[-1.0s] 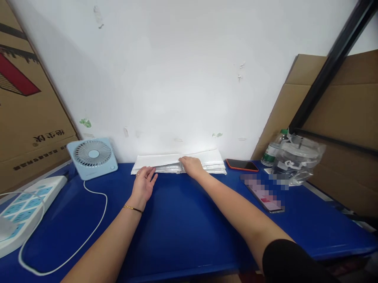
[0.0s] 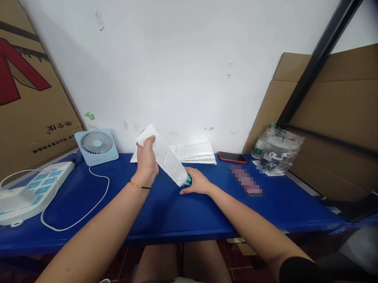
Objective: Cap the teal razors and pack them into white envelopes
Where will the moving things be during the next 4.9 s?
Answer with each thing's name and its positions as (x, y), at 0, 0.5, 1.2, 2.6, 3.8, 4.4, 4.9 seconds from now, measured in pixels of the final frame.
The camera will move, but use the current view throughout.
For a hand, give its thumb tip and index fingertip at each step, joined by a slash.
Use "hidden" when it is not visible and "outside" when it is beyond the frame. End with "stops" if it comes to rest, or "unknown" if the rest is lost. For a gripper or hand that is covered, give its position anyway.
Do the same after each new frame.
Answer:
white padded envelope: (164, 156) (132, 147) (135, 172) stops
left hand: (154, 137)/(152, 131) (120, 122)/(119, 119) (165, 175)/(162, 163) (179, 181)/(178, 182) (182, 176)/(179, 176) (182, 179)/(180, 176) (179, 176)/(178, 175)
right hand: (182, 194)/(181, 167) (177, 187)/(177, 176) (185, 196)/(182, 181) (190, 180)/(190, 178) (196, 178)/(196, 175) (198, 179)/(199, 176) (200, 176)/(202, 174)

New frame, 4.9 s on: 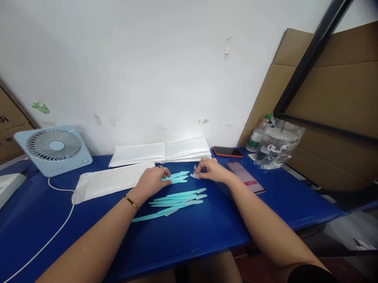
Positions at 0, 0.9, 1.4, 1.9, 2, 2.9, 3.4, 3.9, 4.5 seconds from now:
left hand: (172, 181)/(169, 180) (178, 196)/(174, 195) (177, 189)/(173, 189) (172, 183)/(169, 185) (171, 181)/(169, 181) (174, 201)/(171, 201) (172, 184)/(169, 186) (178, 203)/(174, 199) (180, 203)/(175, 197)
right hand: (197, 179)/(198, 176) (193, 187)/(194, 185) (189, 189)/(192, 187) (192, 183)/(194, 183) (196, 179)/(197, 179) (192, 185)/(194, 185) (191, 183)/(191, 181) (193, 185)/(194, 184) (194, 183)/(196, 181)

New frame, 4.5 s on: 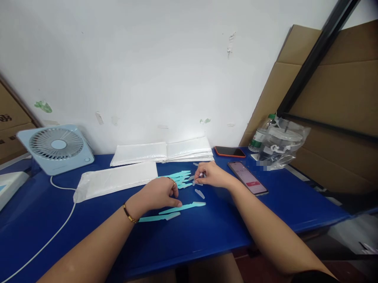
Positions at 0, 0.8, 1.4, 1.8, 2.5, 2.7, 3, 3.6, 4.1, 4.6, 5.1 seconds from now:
teal razor: (157, 218) (157, 218) (165, 201) (169, 173) (171, 171) (172, 171) (178, 167) (178, 174) hidden hidden hidden
teal razor: (182, 208) (173, 190) (174, 193) (174, 193) (174, 193) (174, 193) (174, 193) hidden hidden hidden hidden
left hand: (180, 203)/(176, 197) (167, 207)/(165, 196) (177, 197)/(172, 200) (173, 174)/(173, 180) (174, 169)/(172, 175) (176, 171)/(173, 176) (181, 176)/(171, 165) (179, 193)/(178, 190) (176, 183)/(173, 188) (177, 181)/(174, 185) (177, 181)/(176, 183)
right hand: (195, 183)/(196, 182) (196, 177)/(198, 176) (188, 192)/(182, 185) (200, 165)/(198, 163) (193, 165)/(194, 167) (189, 168)/(191, 169) (194, 165)/(197, 165) (190, 169)/(190, 169) (201, 190)/(198, 187) (192, 177)/(191, 177) (188, 177)/(186, 178)

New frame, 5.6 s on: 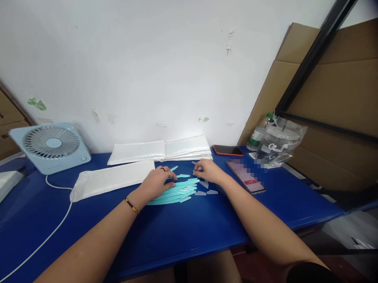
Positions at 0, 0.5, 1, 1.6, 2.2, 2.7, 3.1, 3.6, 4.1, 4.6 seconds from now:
teal razor: hidden hidden hidden hidden (181, 187) (179, 176) (179, 175) (179, 175) hidden hidden
teal razor: hidden hidden hidden hidden hidden hidden hidden hidden (179, 184) (176, 173)
left hand: (174, 183)/(175, 180) (171, 175)/(170, 180) (171, 174)/(169, 178) (170, 177)/(169, 175) (174, 186)/(172, 188) (168, 177)/(168, 179) (169, 177)/(167, 179) (169, 177)/(168, 177) (173, 187)/(172, 190) (170, 174)/(169, 178)
right hand: (195, 173)/(196, 172) (198, 171)/(197, 171) (195, 174)/(193, 173) (206, 191)/(205, 186) (206, 181)/(202, 181) (203, 178)/(202, 178) (201, 176)/(200, 176) (197, 174)/(194, 175) (209, 181)/(208, 180) (200, 163)/(203, 162)

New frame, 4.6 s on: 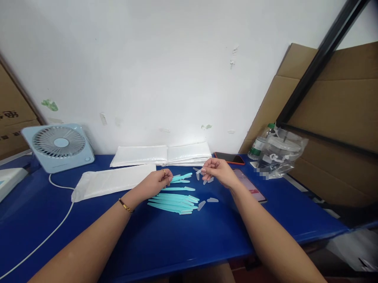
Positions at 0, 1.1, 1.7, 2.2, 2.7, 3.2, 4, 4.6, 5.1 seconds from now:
teal razor: (177, 189) (177, 189) (178, 189) (179, 183) (180, 178) (181, 177) hidden hidden hidden
teal razor: hidden hidden hidden (177, 191) (177, 191) (177, 191) (181, 184) (182, 183) hidden
clear razor cap: (201, 205) (201, 205) (201, 205) (201, 205) (201, 205) (201, 205) (201, 183) (198, 181) hidden
clear razor cap: (213, 200) (213, 200) (212, 200) (202, 173) (198, 174) (193, 175) hidden hidden hidden
left hand: (172, 179)/(171, 183) (173, 177)/(172, 181) (175, 191)/(176, 188) (174, 183)/(171, 187) (175, 180)/(172, 183) (173, 179)/(171, 179) (173, 185)/(171, 187) (173, 184)/(171, 185) (174, 194)/(174, 190)
right hand: (202, 169)/(204, 169) (195, 175)/(196, 173) (215, 201)/(211, 195) (203, 176)/(201, 175) (199, 178)/(202, 175) (195, 180)/(194, 178) (204, 185)/(203, 184) (200, 184)/(199, 183) (207, 175)/(203, 175)

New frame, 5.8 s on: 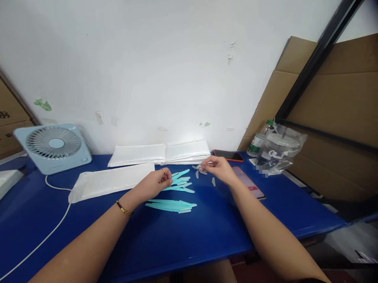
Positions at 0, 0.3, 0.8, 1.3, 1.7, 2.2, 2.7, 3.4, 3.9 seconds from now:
left hand: (173, 181)/(170, 183) (172, 178)/(169, 180) (174, 178)/(172, 181) (173, 201)/(172, 202) (175, 181)/(171, 188) (175, 180)/(173, 185) (175, 201)/(175, 199) (170, 179)/(169, 181) (172, 181)/(173, 180)
right hand: (203, 168)/(201, 167) (199, 172)/(199, 171) (193, 177)/(191, 178) (213, 182)/(213, 182) (200, 168)/(201, 166) (190, 175)/(192, 174) (197, 174)/(198, 175) (200, 173)/(198, 169) (194, 178)/(191, 174)

